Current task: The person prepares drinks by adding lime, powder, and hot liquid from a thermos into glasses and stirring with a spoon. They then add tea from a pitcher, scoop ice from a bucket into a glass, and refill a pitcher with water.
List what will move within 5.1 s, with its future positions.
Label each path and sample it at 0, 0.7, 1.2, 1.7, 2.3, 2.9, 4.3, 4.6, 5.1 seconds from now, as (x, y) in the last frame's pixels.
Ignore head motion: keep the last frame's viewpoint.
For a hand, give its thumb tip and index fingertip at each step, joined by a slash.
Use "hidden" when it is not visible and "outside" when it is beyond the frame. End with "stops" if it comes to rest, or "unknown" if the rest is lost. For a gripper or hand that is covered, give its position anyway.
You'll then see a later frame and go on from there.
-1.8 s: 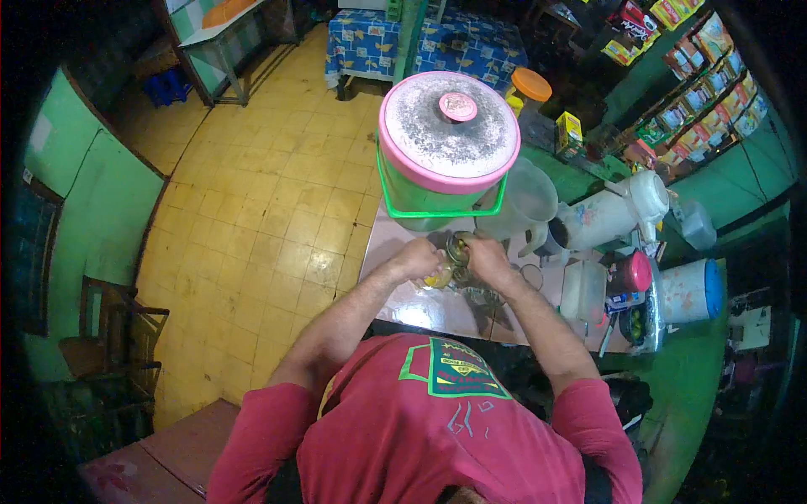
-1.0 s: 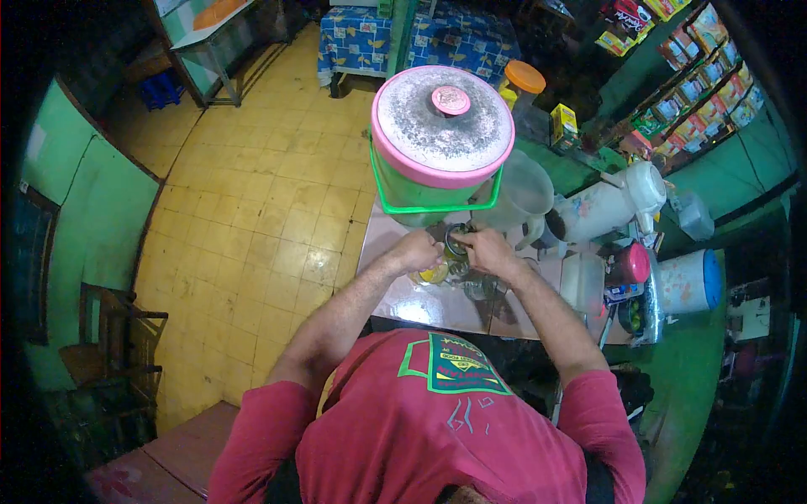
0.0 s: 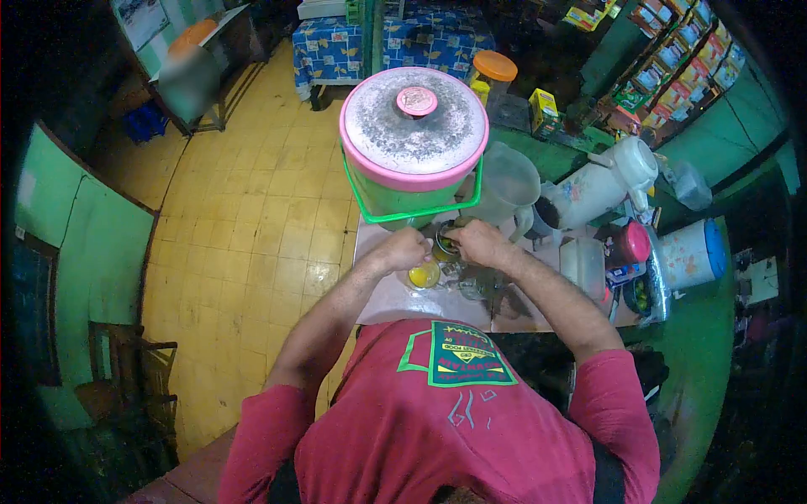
green lime half: (450, 242) (453, 239) hidden hidden (496, 364) hidden hidden hidden hidden
small metal strainer: (446, 239) (448, 236) (449, 232) (450, 235) (425, 236) (550, 366) hidden hidden hidden
translucent rectangular container lid: (581, 268) (581, 268) (581, 268) (581, 268) (581, 268) (581, 268) (581, 268) (585, 261) (661, 285)
left hand: (432, 244)/(422, 257) (435, 244)/(424, 254) (432, 238)/(423, 251) (433, 246)/(422, 252) (402, 257)/(405, 273) (539, 379)/(532, 383) (473, 333)/(475, 338) (489, 321)/(489, 324) (499, 322)/(501, 325)
right hand: (461, 248)/(450, 238) (455, 246)/(450, 237) (446, 251)/(447, 240) (447, 254)/(451, 246) (497, 359)/(497, 355) (537, 370)/(529, 370) (593, 304)/(605, 285) (583, 294)/(594, 272) (675, 301)/(674, 302)

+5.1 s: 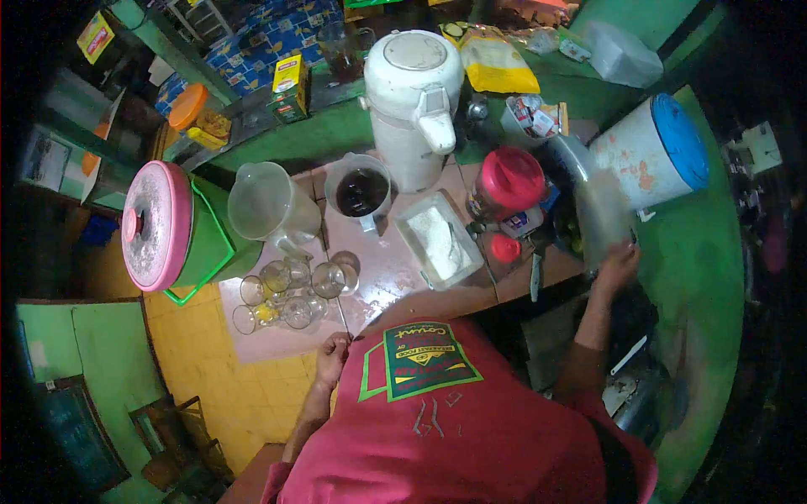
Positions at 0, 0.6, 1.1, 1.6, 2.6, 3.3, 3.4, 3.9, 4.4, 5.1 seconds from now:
metal spoon: (454, 247) (454, 247) (454, 252) (454, 258) hidden (440, 259) (435, 261) (443, 256) (411, 264) (437, 241)
clear glass mug: (329, 280) (329, 280) (329, 280) (329, 280) (329, 280) (348, 287) (355, 286) (400, 279) (403, 277) (388, 285)
left hand: (344, 338)/(350, 340) (315, 341)/(304, 335) (310, 329)/(285, 316) (317, 330)/(323, 337) (333, 311)/(317, 312) (362, 311)/(356, 306) (364, 312)/(359, 308) (401, 301)/(395, 289) (405, 300)/(398, 291) (385, 312)/(376, 299)
right hand: (625, 243)/(626, 242) (592, 250)/(616, 241) (432, 241)/(429, 230) (448, 236)/(450, 230) (433, 229)/(428, 225) (438, 235)/(438, 234) (433, 235)/(433, 234) (442, 224)/(444, 225) (414, 232)/(420, 232) (434, 225)/(434, 223)

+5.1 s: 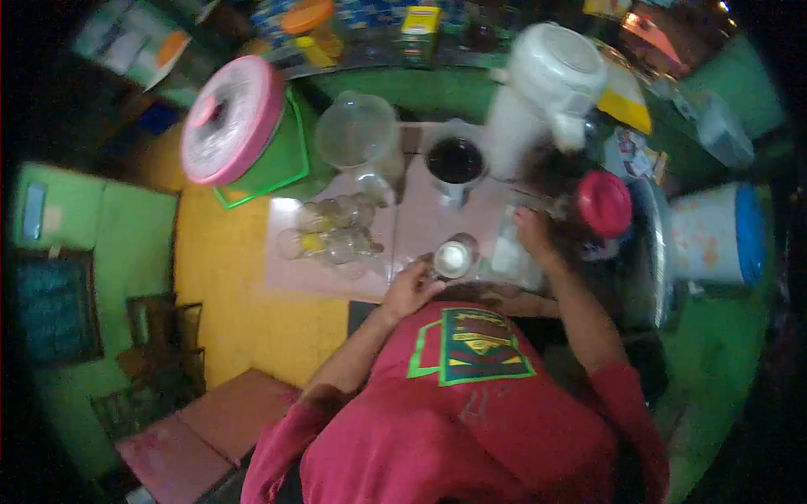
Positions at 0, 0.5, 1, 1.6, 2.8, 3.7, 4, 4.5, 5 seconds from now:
metal spoon: (509, 234) (518, 258) (509, 255) (499, 252) (513, 236) (521, 253) (516, 254) (511, 242) (523, 258)
glass mug with yellow juice: (298, 243) (295, 243) (297, 289) (450, 325) (489, 295) (474, 302) (410, 306) (393, 270) (394, 270)
left hand: (441, 285)/(435, 269) (311, 249)/(322, 254) (308, 302)/(317, 300) (449, 347)/(445, 352) (485, 318)/(477, 319) (467, 326)/(464, 323) (411, 324)/(414, 329) (396, 288)/(404, 296) (440, 303)/(419, 287)
right hand: (515, 218)/(515, 216) (520, 228)/(524, 229) (518, 220)/(519, 218) (508, 222)/(506, 222) (522, 227)/(521, 227) (537, 243)/(537, 242) (518, 219)/(518, 219) (518, 225)/(518, 224) (528, 234)/(527, 231)

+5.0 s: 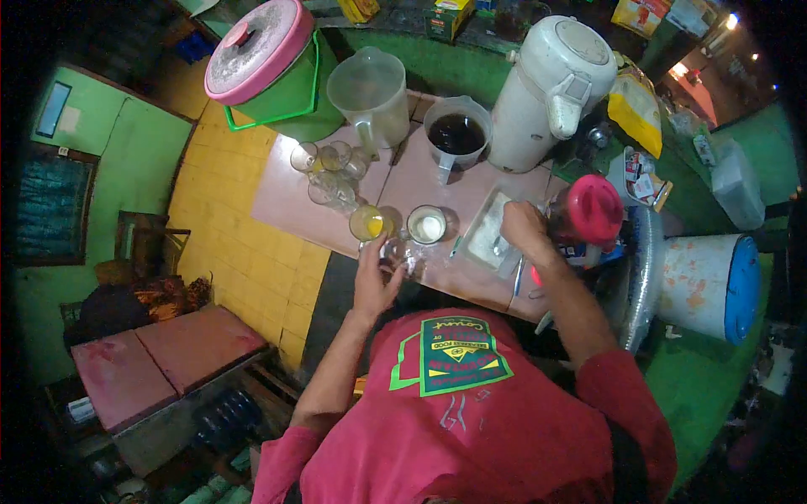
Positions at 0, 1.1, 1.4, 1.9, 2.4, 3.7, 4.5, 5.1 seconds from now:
metal spoon: (501, 246) (490, 244) (496, 239) (501, 205) hidden (480, 236) (496, 221) (473, 240)
clear glass mug: (426, 226) (429, 213) (436, 194) stops
glass mug with yellow juice: (306, 157) (306, 157) (306, 157) (306, 157) (305, 158) (444, 279) (452, 270) (452, 270)
left hand: (403, 263)/(387, 242) (433, 235)/(422, 245) (435, 219)/(426, 217) (312, 172)/(312, 178) (309, 169)/(318, 175) (423, 293)/(421, 291) (433, 287)/(432, 281) (434, 286)/(431, 285)
right hand: (510, 223)/(511, 220) (494, 220)/(494, 220) (503, 220)/(506, 217) (509, 194)/(512, 196) (511, 207)/(514, 210) (501, 212)/(500, 215) (514, 213)/(514, 214) (499, 212)/(499, 219)

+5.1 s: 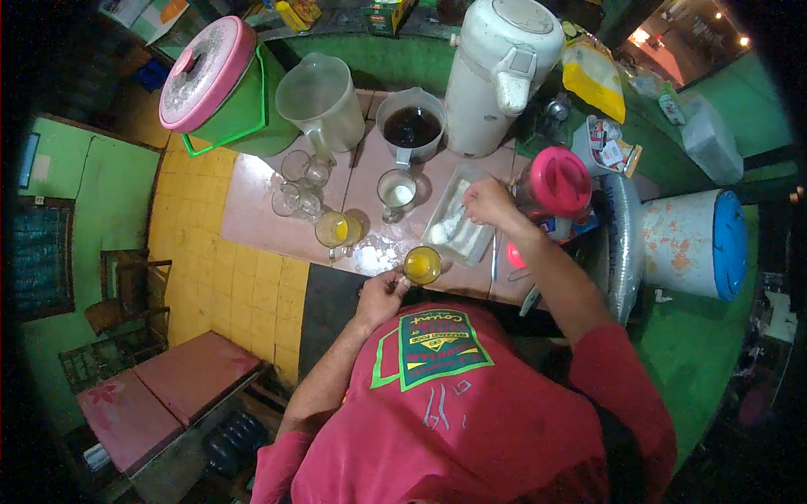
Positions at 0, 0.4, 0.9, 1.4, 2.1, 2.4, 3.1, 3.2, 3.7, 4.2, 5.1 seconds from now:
metal spoon: (443, 231) (429, 243) (447, 229) (440, 247) (465, 226) (465, 226) (465, 226) (465, 226) hidden hidden hidden
glass mug with yellow juice: (335, 229) (335, 229) (335, 229) (335, 229) (297, 254) (310, 239) (315, 240) (313, 250) (424, 174) (435, 143) (448, 155)
glass mug with yellow juice: (422, 265) (423, 266) (422, 265) (420, 263) (333, 229) (333, 229) (340, 235) (339, 237) (466, 171) (488, 132) (500, 144)
left hand: (407, 283)/(405, 282) (408, 282)/(404, 283) (408, 282)/(408, 283) (405, 280)/(403, 281) (291, 275)/(295, 273) (295, 261)/(299, 254) (291, 275)/(308, 266) (270, 281)/(283, 276) (488, 43)/(490, 32) (540, 52)/(518, 19) (546, 54)/(521, 22)
right hand: (464, 200)/(464, 206) (442, 245)/(446, 245) (460, 208)/(460, 208) (457, 247)/(459, 241) (352, 325)/(333, 295) (350, 287)/(346, 259) (321, 266)/(326, 256) (322, 270)/(327, 260) (421, 206)/(427, 203) (445, 167)/(448, 167) (457, 178)/(462, 184)

